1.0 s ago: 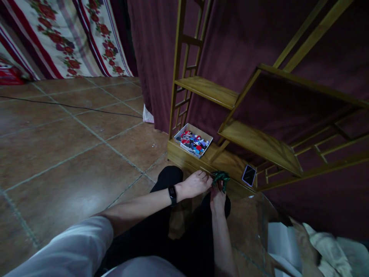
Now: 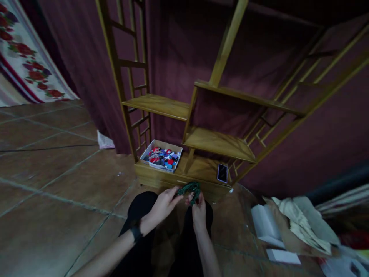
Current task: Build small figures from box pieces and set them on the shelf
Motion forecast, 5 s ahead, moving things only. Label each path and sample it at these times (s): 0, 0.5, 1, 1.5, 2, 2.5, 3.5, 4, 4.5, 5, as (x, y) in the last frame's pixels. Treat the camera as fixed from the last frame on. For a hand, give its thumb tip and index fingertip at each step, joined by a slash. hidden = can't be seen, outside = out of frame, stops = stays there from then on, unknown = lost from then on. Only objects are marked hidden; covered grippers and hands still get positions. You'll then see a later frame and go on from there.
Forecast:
green and brown toy figure: (192, 189) (190, 183) (191, 185) (192, 182) (195, 188) (197, 195) (200, 195) (196, 194) (191, 195) (191, 187)
left hand: (182, 196)/(183, 193) (187, 198)/(186, 191) (189, 196)/(187, 193) (190, 192)/(191, 193) (187, 203)/(188, 194) (184, 207)/(191, 198) (191, 214)/(193, 200) (181, 198)/(190, 189) (180, 199)/(188, 189) (184, 194)/(187, 191)

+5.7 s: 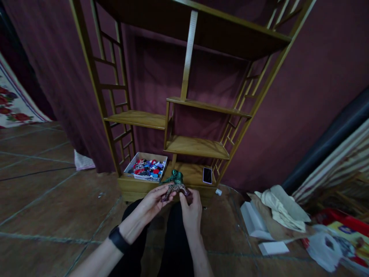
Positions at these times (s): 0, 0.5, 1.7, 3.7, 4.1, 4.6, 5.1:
green and brown toy figure: (176, 181) (182, 167) (189, 169) (194, 183) (195, 183) (194, 182) (188, 174)
left hand: (170, 189)/(174, 184) (176, 176)/(176, 168) (181, 172)/(182, 168) (181, 186)/(185, 185) (181, 188)/(186, 181) (180, 189)/(185, 184) (184, 180)/(184, 180)
right hand: (183, 195)/(185, 191) (186, 180)/(188, 176) (187, 179)/(186, 177) (191, 190)/(192, 185) (194, 190)/(197, 187) (196, 191)/(200, 189) (193, 183)/(195, 182)

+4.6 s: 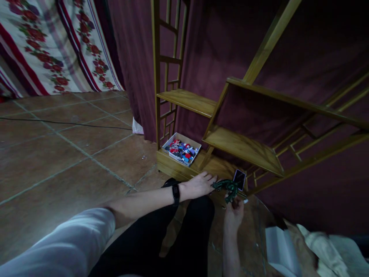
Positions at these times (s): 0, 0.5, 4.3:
green and brown toy figure: (229, 188) (225, 177) (215, 166)
left hand: (213, 189)/(218, 185) (220, 184)/(220, 182) (206, 172)/(206, 168)
right hand: (228, 198)/(233, 197) (228, 190)/(231, 188) unknown

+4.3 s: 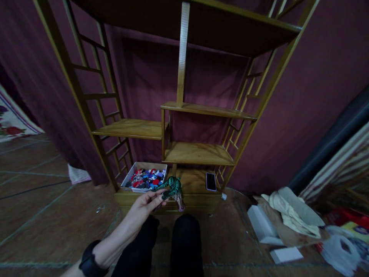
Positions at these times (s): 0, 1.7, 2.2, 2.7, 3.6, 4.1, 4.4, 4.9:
green and brown toy figure: (174, 187) (173, 186) (172, 185) (173, 185) (184, 189) (180, 185) (182, 186) (185, 187)
left hand: (165, 197)/(167, 193) (166, 195)/(168, 191) (166, 194)/(167, 190) (167, 194)/(167, 195) (180, 205)/(178, 202) (175, 197)/(176, 193) (178, 200)/(179, 196) (180, 202)/(180, 197)

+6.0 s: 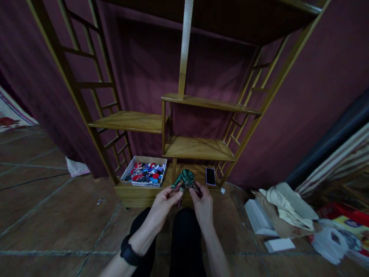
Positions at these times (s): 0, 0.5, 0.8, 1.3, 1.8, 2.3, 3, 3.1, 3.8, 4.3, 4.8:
green and brown toy figure: (186, 178) (188, 168) (188, 167) (186, 164) (196, 170) (201, 181) (205, 186) (205, 186) (205, 182) (205, 177) (204, 176)
left hand: (182, 193)/(182, 184) (183, 178)/(186, 173) unknown
right hand: (193, 190)/(194, 183) (190, 199)/(191, 182) (177, 210)/(167, 196) (201, 188)/(203, 177) (197, 182)/(198, 174) (198, 188)/(202, 177) (201, 193)/(204, 182) (201, 192)/(203, 182) (202, 189)/(207, 180) (204, 187)/(210, 182) (203, 188)/(210, 182)

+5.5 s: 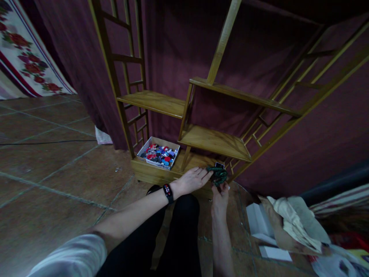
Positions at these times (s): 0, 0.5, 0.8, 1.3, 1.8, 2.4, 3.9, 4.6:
green and brown toy figure: (219, 175) (214, 168) (212, 167) (214, 169) (212, 168) (210, 165) (209, 163) (207, 162)
left hand: (203, 179)/(213, 173) (206, 175)/(209, 168) (206, 176)/(205, 169) (210, 179)/(208, 174) (206, 177)/(205, 172) (204, 175)/(204, 169) (204, 169)/(204, 165) (205, 168)/(202, 162)
right hand: (213, 184)/(220, 178) (215, 182)/(218, 177) (214, 181)/(217, 176) (212, 179)/(215, 176) (215, 180)/(216, 175) (215, 179)/(214, 174) (211, 188)/(211, 178) (214, 182)/(214, 174)

